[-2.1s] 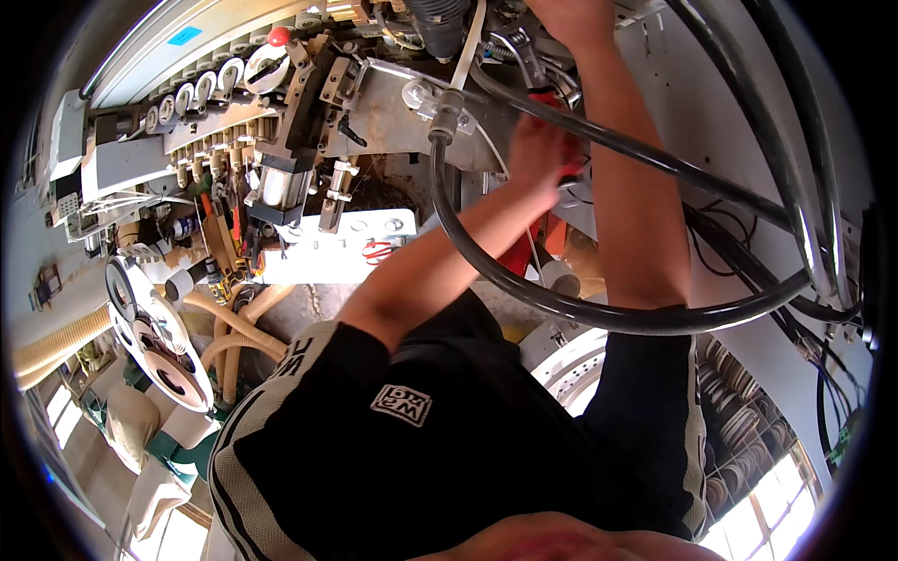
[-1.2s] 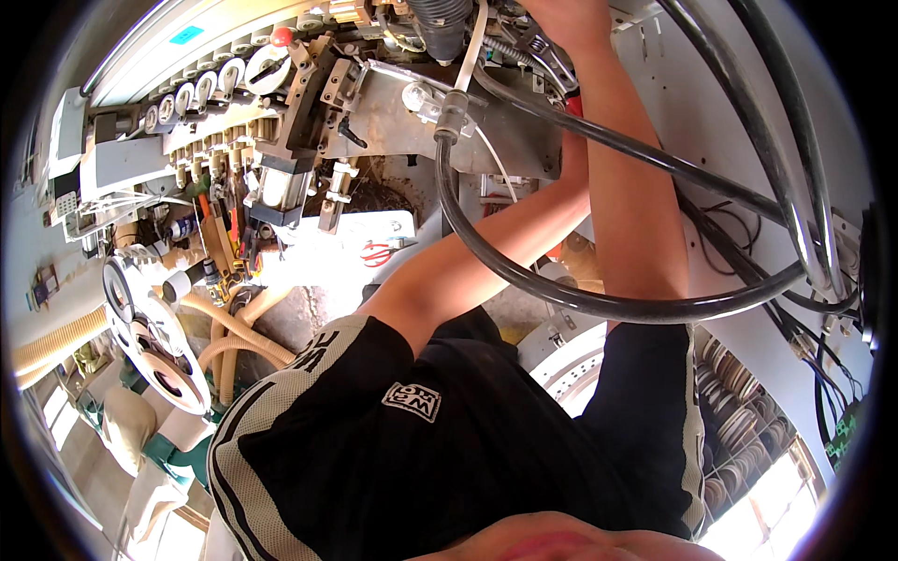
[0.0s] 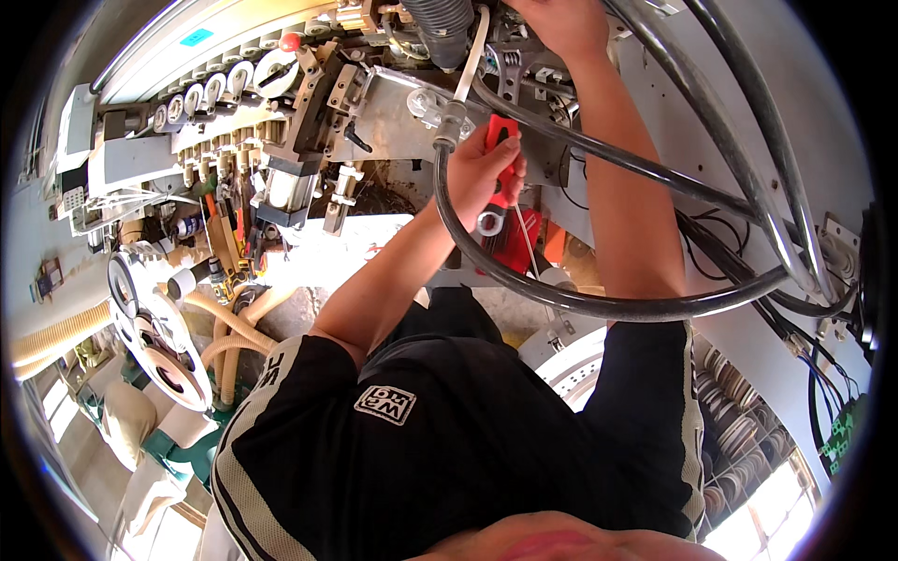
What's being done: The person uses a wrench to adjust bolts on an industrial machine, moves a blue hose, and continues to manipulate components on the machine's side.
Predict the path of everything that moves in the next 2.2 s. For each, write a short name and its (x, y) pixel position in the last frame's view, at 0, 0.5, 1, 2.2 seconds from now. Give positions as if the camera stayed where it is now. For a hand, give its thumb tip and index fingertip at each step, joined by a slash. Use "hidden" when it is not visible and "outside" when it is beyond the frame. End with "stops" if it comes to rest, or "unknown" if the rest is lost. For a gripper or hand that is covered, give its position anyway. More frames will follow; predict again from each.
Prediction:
red-handled adjustable wrench: (501, 140) (566, 149) (579, 108) (579, 109)
left hand: (517, 140)/(516, 147) (587, 155)/(584, 150) (600, 109)/(626, 108) (561, 95)/(610, 95)

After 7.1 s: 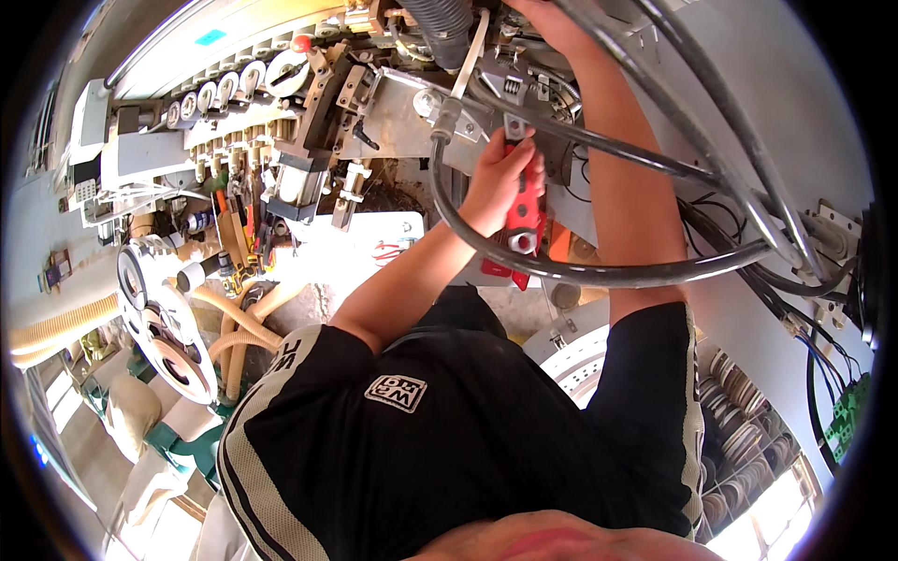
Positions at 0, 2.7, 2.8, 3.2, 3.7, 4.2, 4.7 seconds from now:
red-handled adjustable wrench: (521, 161) (481, 196) (478, 202) (470, 203) (471, 207) (476, 203) (493, 188)
left hand: (529, 142)/(531, 136) (506, 187)/(494, 178) (501, 195)/(490, 185) (495, 194)/(482, 184) (495, 203)/(485, 191) (500, 199)/(490, 178) (518, 164)/(513, 161)

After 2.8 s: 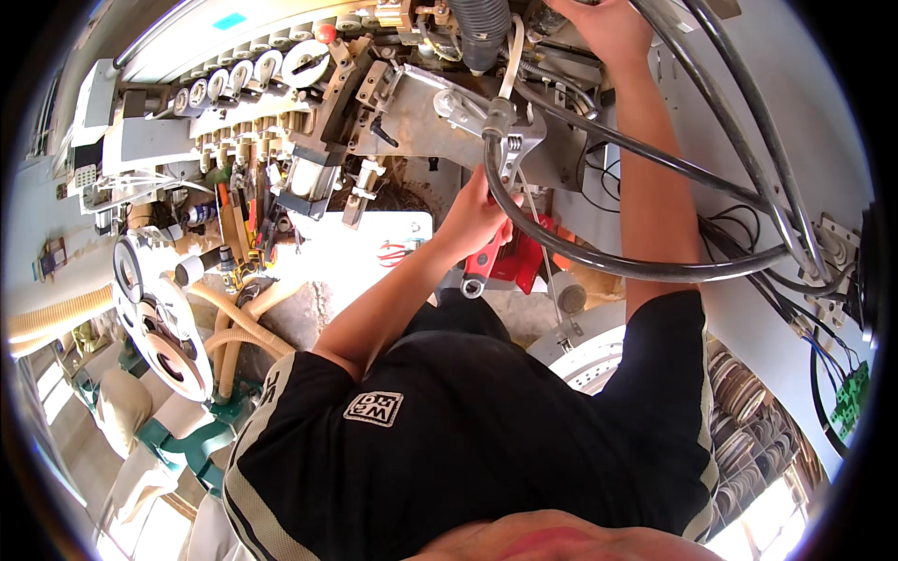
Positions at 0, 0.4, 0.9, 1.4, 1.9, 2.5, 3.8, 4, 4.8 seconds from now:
red-handled adjustable wrench: (497, 205) (490, 205) (490, 209) (494, 205) (513, 192) (569, 162) (545, 157) (571, 132) (504, 126)
left hand: (520, 199)/(508, 188) (515, 198)/(501, 187) (514, 206)/(504, 194) (519, 202)/(508, 181) (540, 169)/(533, 166) (580, 141)/(574, 139) (557, 131)/(555, 133) (576, 109)/(574, 108) (519, 101)/(525, 106)

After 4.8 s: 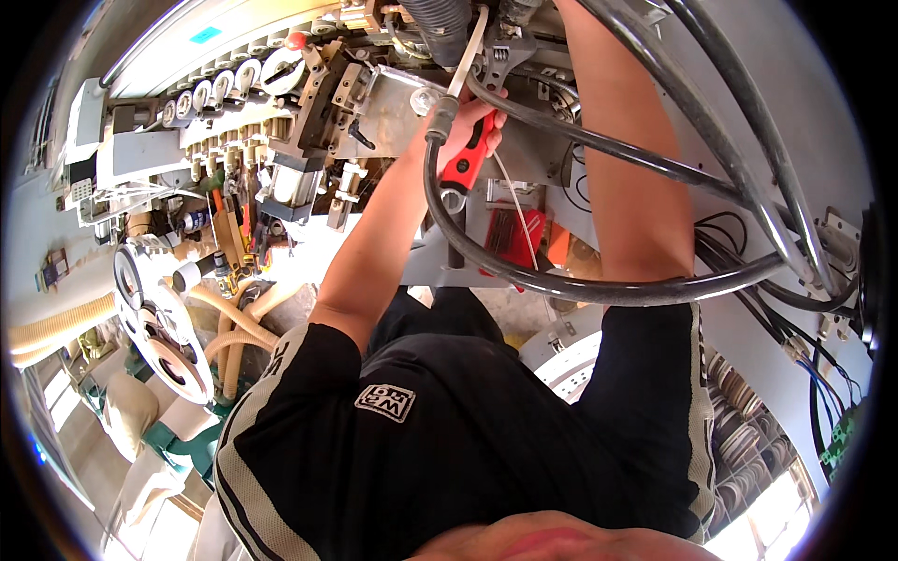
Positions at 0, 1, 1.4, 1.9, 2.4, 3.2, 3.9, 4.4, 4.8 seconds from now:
red-handled adjustable wrench: (481, 122) (552, 154) (568, 104) (547, 132) (528, 151) (561, 96) (497, 117) (534, 142) (496, 210)
left hand: (495, 95)/(503, 100) (570, 129)/(579, 132) (584, 88)/(599, 99) (547, 87)/(558, 100) (533, 111)/(549, 123) (556, 69)/(572, 77) (511, 76)/(527, 86) (531, 101)/(540, 112) (508, 208)/(518, 204)

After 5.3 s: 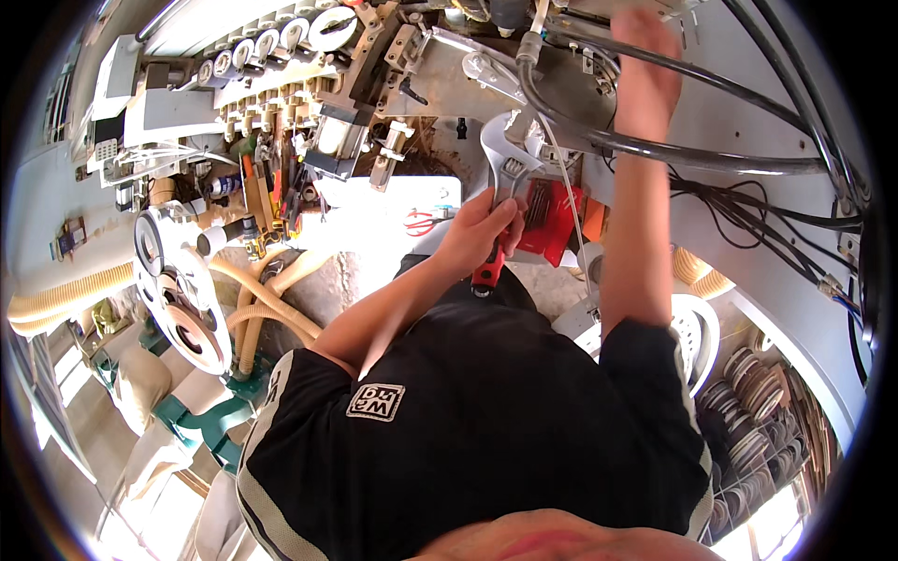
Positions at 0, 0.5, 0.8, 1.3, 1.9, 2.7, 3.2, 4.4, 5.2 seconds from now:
red-handled adjustable wrench: (497, 213) (471, 247) (455, 255) (447, 275) (435, 278) (439, 287) (438, 277) (433, 281) (432, 286)
small metal piece: (521, 126) (521, 190) (510, 201) (507, 234) (522, 209) (483, 234) (487, 227) hidden hidden
left hand: (512, 203)/(522, 211) (487, 243)/(494, 247) (473, 254)/(480, 255) (463, 275)/(467, 277) (451, 279)/(456, 280) (454, 284)/(460, 285) (452, 276)/(456, 276) (439, 286)/(437, 293) (435, 304)/(424, 301)
right hand: (623, 20)/(633, 11) (527, 185)/(532, 171) (526, 196)/(530, 187) (513, 225)/(522, 203) (520, 223)/(525, 208) (484, 225)/(470, 212) (494, 204)/(481, 205) (502, 265)/(502, 254) (494, 282)/(499, 273)

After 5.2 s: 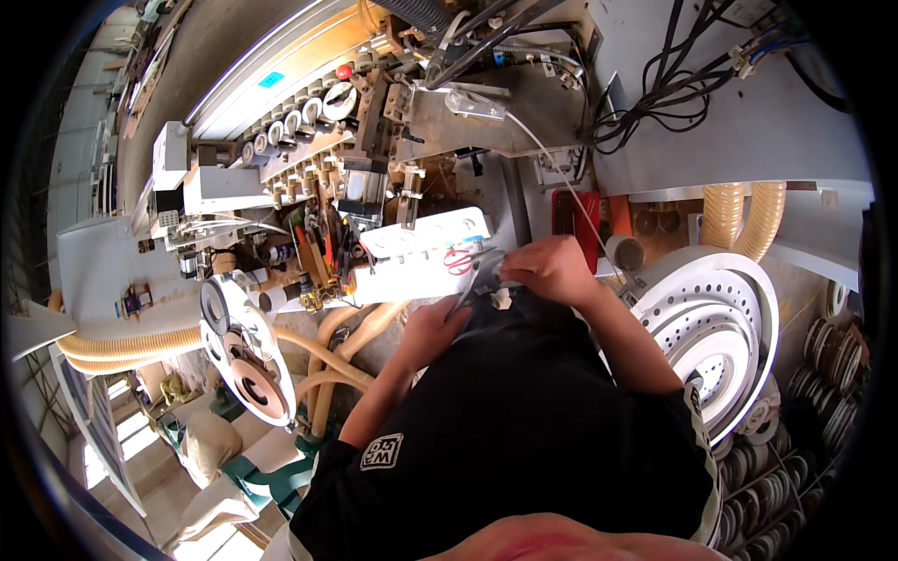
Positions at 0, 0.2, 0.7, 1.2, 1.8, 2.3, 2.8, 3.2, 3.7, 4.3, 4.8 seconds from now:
red-handled adjustable wrench: (462, 299) (461, 301) (433, 288) (441, 305) (439, 292) (436, 297) (439, 286) stops
small metal piece: hidden hidden hidden (457, 235) (444, 235) (440, 242) (439, 230) (442, 232) (443, 227) stops
left hand: (466, 314)/(457, 315) (468, 307)/(458, 311) (445, 285)/(449, 292) (446, 302)/(458, 314) (453, 287)/(455, 303) (446, 293)/(455, 311) (448, 281)/(457, 296) (448, 283)/(455, 301) stops
right hand: (507, 275)/(510, 266) (503, 259)/(506, 251) (525, 235)/(532, 226) (458, 223)/(456, 218) (444, 226)/(445, 214) (445, 243)/(446, 238) (434, 234)/(441, 213) (446, 228)/(445, 206) (455, 215)/(446, 198) (447, 219)/(442, 202) (442, 219)/(439, 203)

